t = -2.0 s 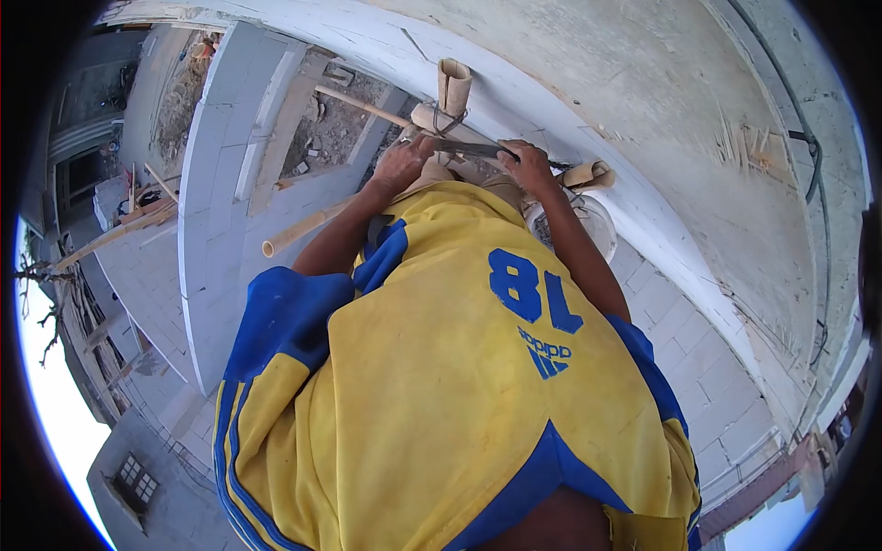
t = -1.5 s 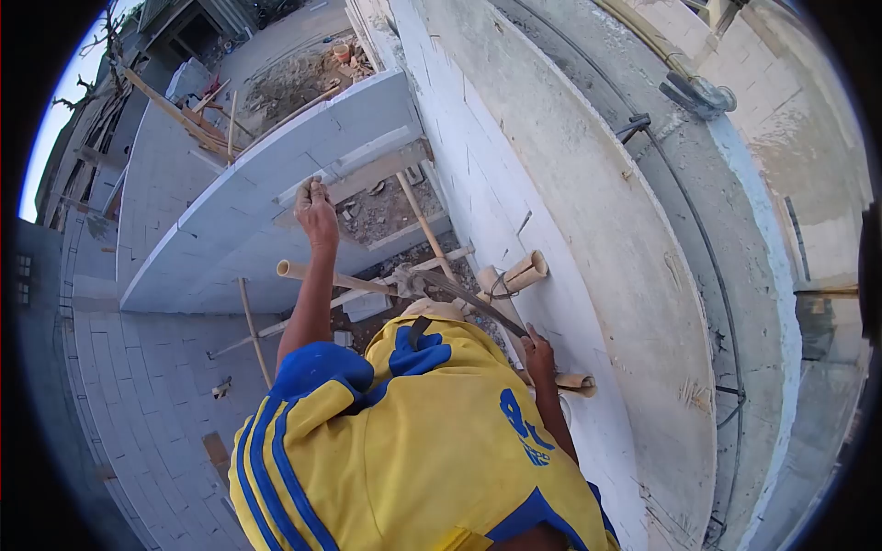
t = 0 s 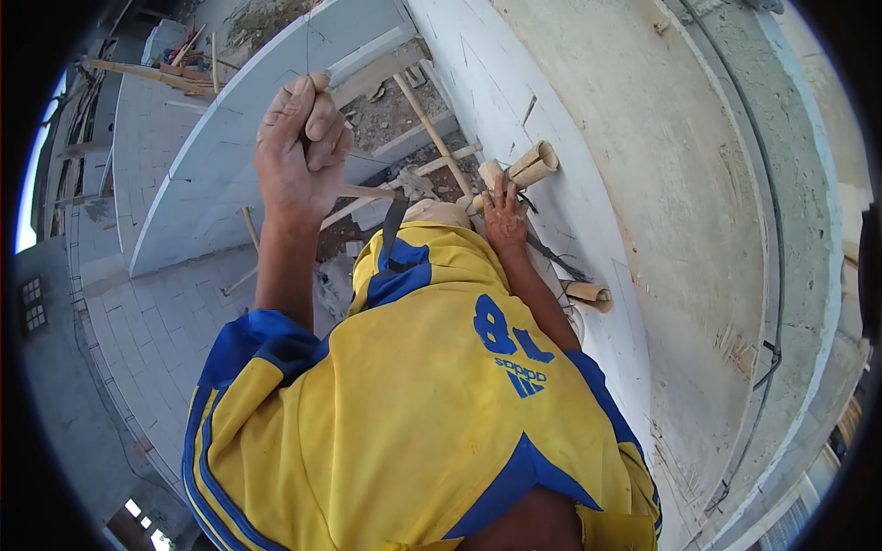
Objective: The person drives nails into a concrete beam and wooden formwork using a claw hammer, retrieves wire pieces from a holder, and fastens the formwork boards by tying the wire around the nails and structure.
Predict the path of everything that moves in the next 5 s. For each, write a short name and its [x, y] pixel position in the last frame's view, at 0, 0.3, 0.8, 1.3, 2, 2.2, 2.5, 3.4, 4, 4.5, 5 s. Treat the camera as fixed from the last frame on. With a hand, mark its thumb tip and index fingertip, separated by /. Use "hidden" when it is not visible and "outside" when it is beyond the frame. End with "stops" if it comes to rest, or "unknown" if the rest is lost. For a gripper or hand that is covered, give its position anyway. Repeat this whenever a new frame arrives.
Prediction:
thin tie wire: [307, 69] [281, 47] [402, 21] outside outside outside outside outside outside outside [461, 1]
left hand: [320, 91]/[334, 78] [284, 46]/[293, 39] outside outside/[412, 14] outside outside outside outside outside unknown
right hand: [491, 204]/[488, 187] [482, 195]/[486, 164] [472, 76]/[461, 55] [507, 22]/[487, 11] outside outside outside outside outside [469, 24]/[478, 5] [473, 33]/[482, 49]

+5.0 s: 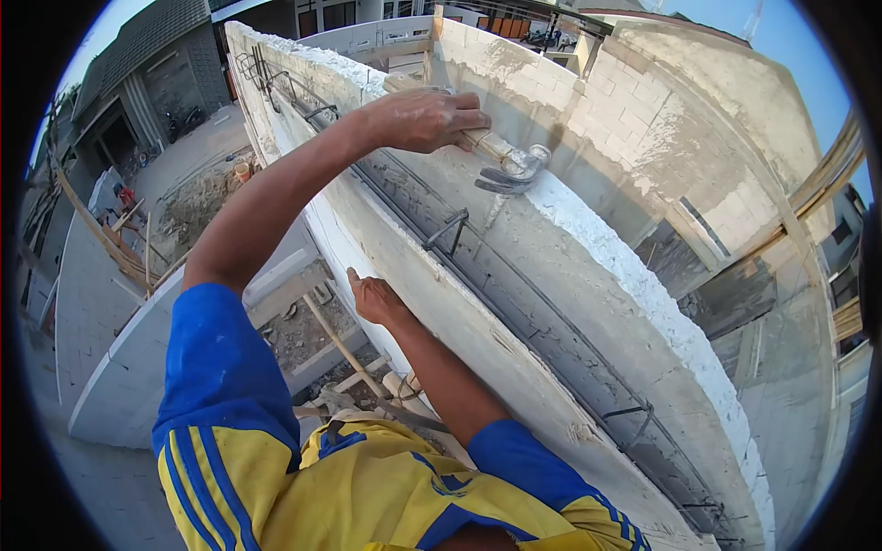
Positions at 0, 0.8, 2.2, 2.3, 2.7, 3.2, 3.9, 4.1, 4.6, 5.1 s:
claw hammer with wooden handle: [482, 142] [266, 249] [287, 205] [274, 215] [276, 210] [307, 210] [280, 300] [289, 315] [342, 291] [484, 514]
thin tie wire: [342, 255] [328, 241] [338, 252] [339, 249] [336, 254] [338, 261] [319, 240] hidden hidden hidden
left hand: [465, 137]/[482, 119] [266, 233]/[268, 243] [288, 185]/[291, 194] [272, 191]/[276, 198] [269, 191]/[276, 197] [287, 188]/[294, 195] [272, 271]/[284, 277] [272, 275]/[289, 283] [306, 276]/[349, 260] [297, 186]/[332, 147]
right hand: [354, 277]/[363, 286] [359, 284]/[358, 264] [364, 284]/[355, 278] [364, 284]/[356, 279] [365, 285]/[356, 280] [365, 290]/[357, 284] [361, 348]/[356, 324] [352, 376]/[349, 345] [381, 352]/[401, 325] outside/[527, 531]

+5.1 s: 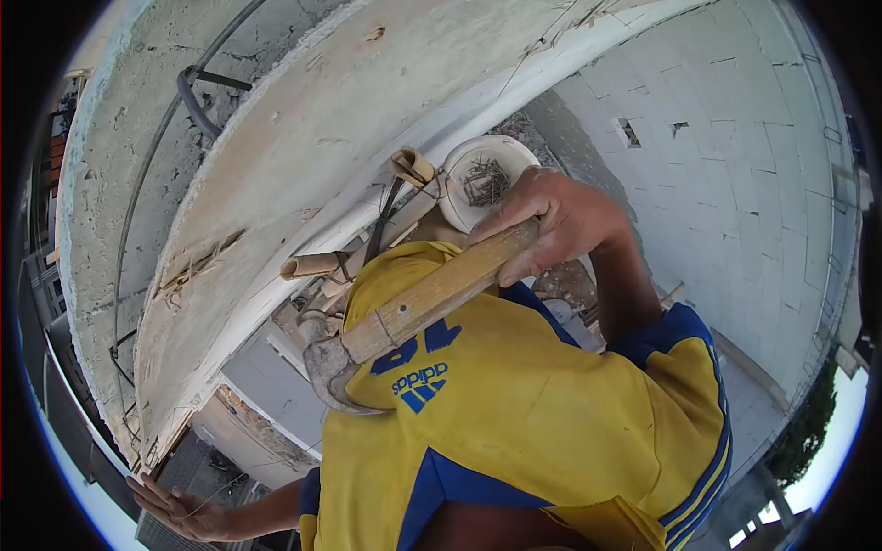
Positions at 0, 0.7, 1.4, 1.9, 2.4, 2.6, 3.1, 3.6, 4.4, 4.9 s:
claw hammer with wooden handle: [420, 303] [499, 189] hidden hidden hidden hidden hidden hidden hidden hidden
thin tie wire: hidden hidden hidden [99, 387] [100, 418] [95, 427] [147, 460] [98, 388] [100, 392] [101, 398]
left hand: [161, 506]/[134, 485] [67, 429]/[71, 429] [71, 398]/[73, 402] [75, 400]/[79, 403] [113, 451]/[119, 448] [109, 456]/[114, 452] [127, 489]/[128, 479] [104, 417]/[108, 419] [109, 423]/[108, 419] [110, 423]/[107, 413]
right hand: [508, 280]/[476, 234] [507, 208]/[510, 194] unknown

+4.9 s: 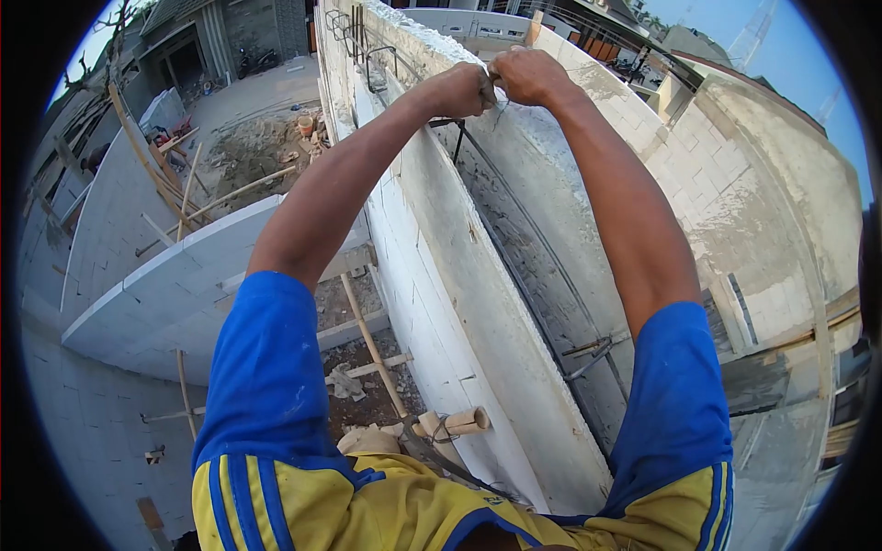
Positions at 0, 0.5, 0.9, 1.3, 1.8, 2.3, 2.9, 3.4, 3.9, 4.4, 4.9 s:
claw hammer with wooden handle: hidden hidden hidden hidden hidden outside [469, 534] outside [773, 524] [593, 84] [564, 123]
thin tie wire: [496, 94] [503, 102] [505, 103] [506, 98] [489, 103] hidden hidden hidden [495, 125] stops
left hand: [479, 96]/[489, 101] [480, 95]/[488, 99] [482, 95]/[492, 97] [483, 92]/[490, 94] [506, 83]/[483, 91] [460, 88]/[468, 85] [458, 122]/[465, 108] [463, 118]/[464, 115] [468, 114]/[468, 114] [464, 121]/[463, 125] [464, 120]/[463, 125]
right hand: [512, 76]/[508, 73] [518, 76]/[522, 69] [529, 81]/[525, 77] [533, 88]/[529, 82] [479, 200]/[476, 179] outside [461, 542]/[468, 542] outside unknown

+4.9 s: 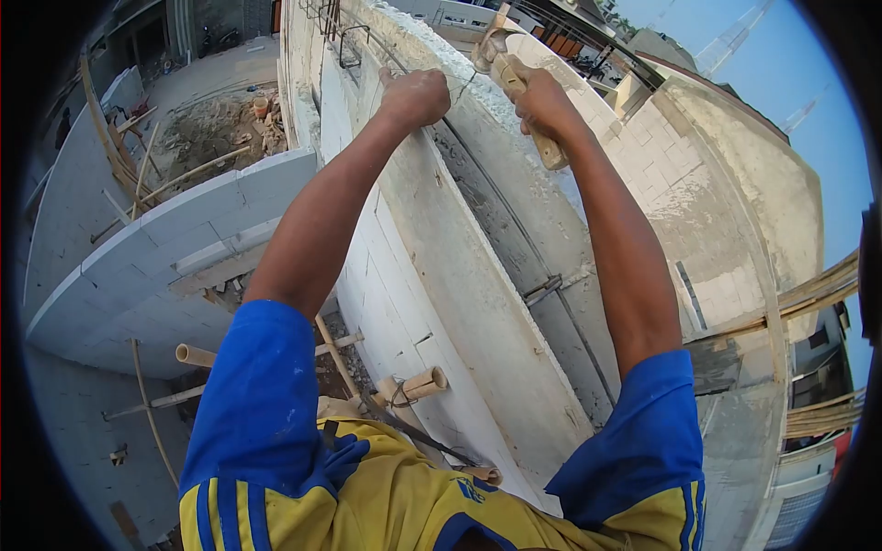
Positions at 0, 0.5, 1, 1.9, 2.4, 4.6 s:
claw hammer with wooden handle: [521, 96] [544, 67] [525, 86] [528, 94] [540, 91] [295, 512]
left hand: [432, 91]/[430, 95] [429, 94]/[430, 93] [431, 94]/[430, 92] [433, 94]/[428, 97] [426, 95]/[430, 94] [633, 461]/[638, 424]
right hand: [517, 71]/[519, 55] [528, 57]/[531, 44] [514, 78]/[512, 66] [513, 78]/[511, 63] [513, 69]/[518, 62] [315, 511]/[312, 511]

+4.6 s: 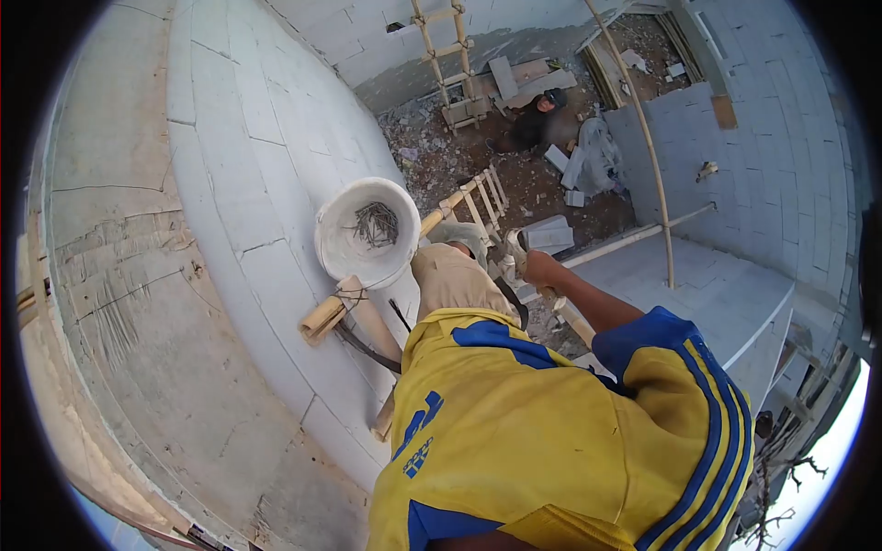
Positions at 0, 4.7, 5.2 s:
claw hammer with wooden handle: [551, 293] hidden [500, 241]

